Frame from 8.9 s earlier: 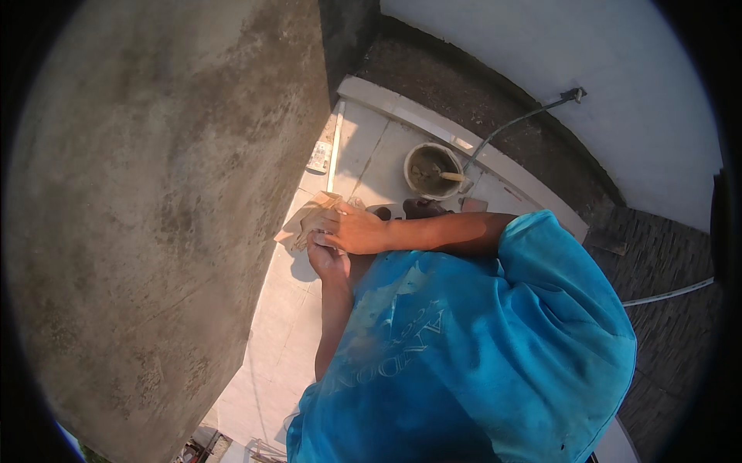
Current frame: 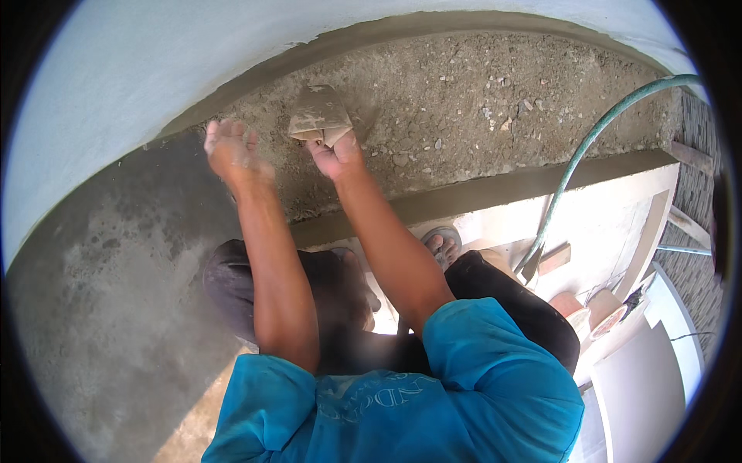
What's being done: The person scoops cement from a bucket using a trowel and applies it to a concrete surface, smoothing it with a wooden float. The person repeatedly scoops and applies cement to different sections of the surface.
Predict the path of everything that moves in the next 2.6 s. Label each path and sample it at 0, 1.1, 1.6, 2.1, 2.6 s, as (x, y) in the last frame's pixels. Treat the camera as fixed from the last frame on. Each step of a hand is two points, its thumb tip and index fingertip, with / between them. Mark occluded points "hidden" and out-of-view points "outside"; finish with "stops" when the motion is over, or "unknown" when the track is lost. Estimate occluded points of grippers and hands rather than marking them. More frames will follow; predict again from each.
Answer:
folded brown paper smoothing pad: (319, 116) (369, 35) (317, 28) (317, 51) (295, 47)
left hand: (215, 123)/(213, 114) (363, 36)/(370, 41) (330, 34)/(317, 40) (337, 42)/(324, 47) (304, 49)/(287, 56)

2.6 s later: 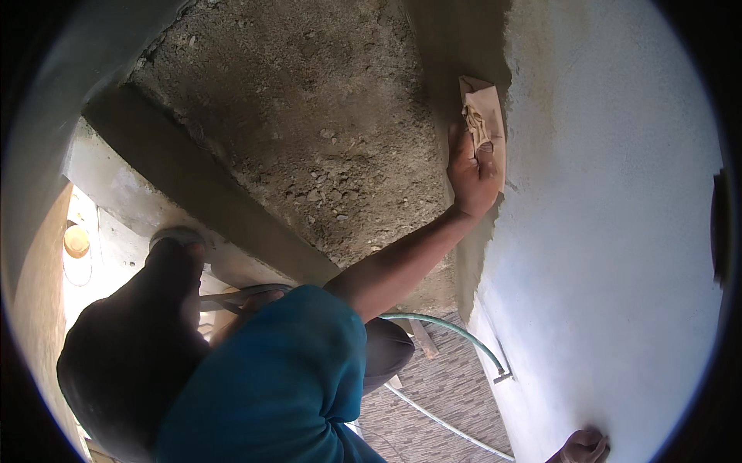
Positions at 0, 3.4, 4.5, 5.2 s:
folded brown paper smoothing pad: (482, 118) outside (420, 6) (433, 70)
left hand: (476, 128)/(471, 98) outside outside (432, 76)/(430, 62)

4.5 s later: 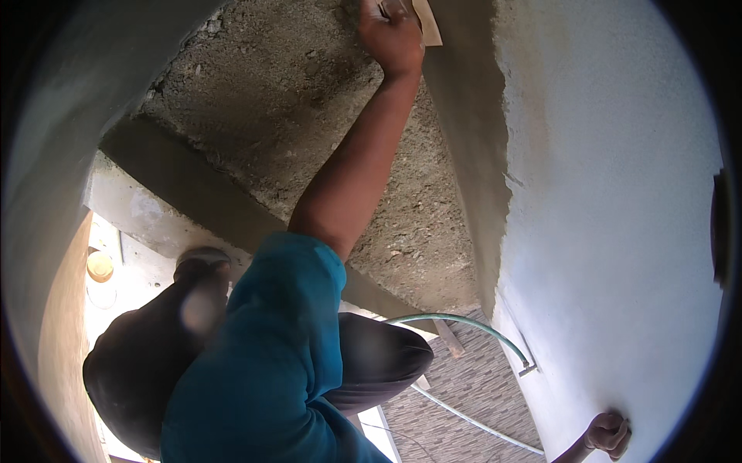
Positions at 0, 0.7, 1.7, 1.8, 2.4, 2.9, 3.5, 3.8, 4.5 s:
folded brown paper smoothing pad: (415, 19) (435, 78) (485, 293) (488, 302) (510, 324) (461, 321) (428, 310) (433, 297) (284, 224)
left hand: (405, 14)/(401, 4) (434, 84)/(431, 71) (485, 289)/(478, 274) (490, 298)/(487, 285) (488, 332)/(501, 306) (335, 224)/(355, 137) (189, 187)/(182, 150) (253, 255)/(257, 209) (228, 134)/(229, 106)
right hand: (624, 417)/(625, 418) (625, 427)/(628, 425) (629, 421)/(628, 434) unknown

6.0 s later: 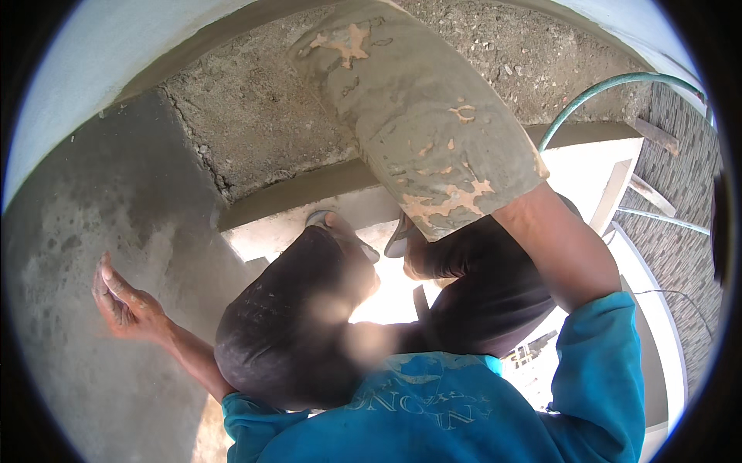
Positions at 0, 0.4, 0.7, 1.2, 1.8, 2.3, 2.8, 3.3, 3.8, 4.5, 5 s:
folded brown paper smoothing pad: (420, 118) (383, 295) (403, 322) (495, 304) (522, 303) (527, 241) (556, 211) stops
metal trowel with wooden handle: hidden (486, 253) (486, 253) (486, 253) (486, 253) (486, 253) (486, 253) (486, 253) (457, 256) (462, 283) (450, 301)
white bucket of cement: hidden (468, 253) (468, 253) (468, 253) (468, 253) (468, 253) (468, 253) (468, 253) (468, 253) (473, 267) (474, 276)
left hand: (101, 281)/(101, 270) outside/(151, 459) (165, 462)/(151, 454) (142, 449)/(123, 439) (115, 391)/(109, 384) (451, 360)/(445, 362) (492, 356)/(485, 355) (450, 365)/(445, 366) (413, 302)/(399, 293) (432, 275)/(424, 276) (436, 280)/(434, 282)
right hand: (433, 92)/(394, 97) (349, 244)/(316, 247) (365, 282)/(347, 270) (465, 288)/(462, 271) (518, 307)/(513, 305) (522, 242)/(518, 241) (514, 232)/(511, 229) (514, 246)/(516, 236) (464, 263)/(465, 255) (451, 312)/(459, 304) (444, 325)/(450, 316)

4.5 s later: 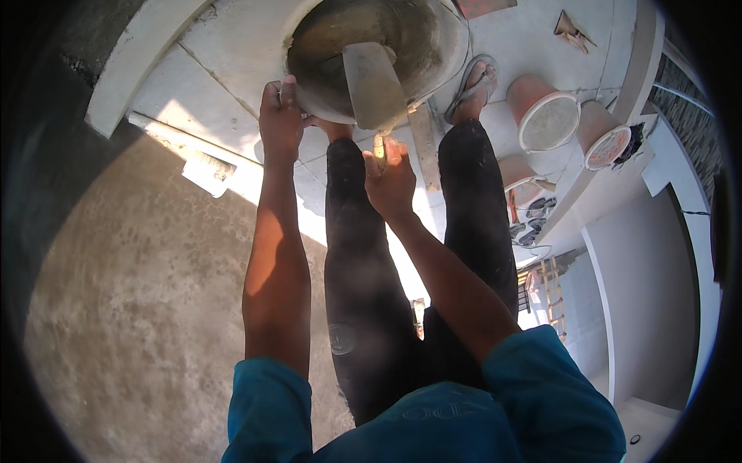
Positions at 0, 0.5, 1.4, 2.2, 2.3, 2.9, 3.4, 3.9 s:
metal trowel with wooden handle: (374, 95) (385, 146) (405, 175) (481, 179) (495, 179) (583, 124) (587, 121) (601, 141)
white bucket of cement: (373, 52) (373, 65) (358, 71) (385, 59) (405, 63) (257, 120) (246, 174) (259, 171)
left hand: (291, 76)/(295, 88) (295, 81)/(308, 93) (286, 96)/(296, 100) (403, 47)/(375, 52) (370, 72)/(374, 86) (209, 224)/(214, 228) (233, 248)/(234, 245) (265, 240)/(264, 238)
right hand: (366, 155)/(383, 141) (382, 191)/(392, 174) (405, 201)/(409, 211) (464, 223)/(458, 223) (479, 217)/(471, 216) (558, 135)/(563, 136) (563, 130)/(567, 127) (580, 151)/(587, 149)

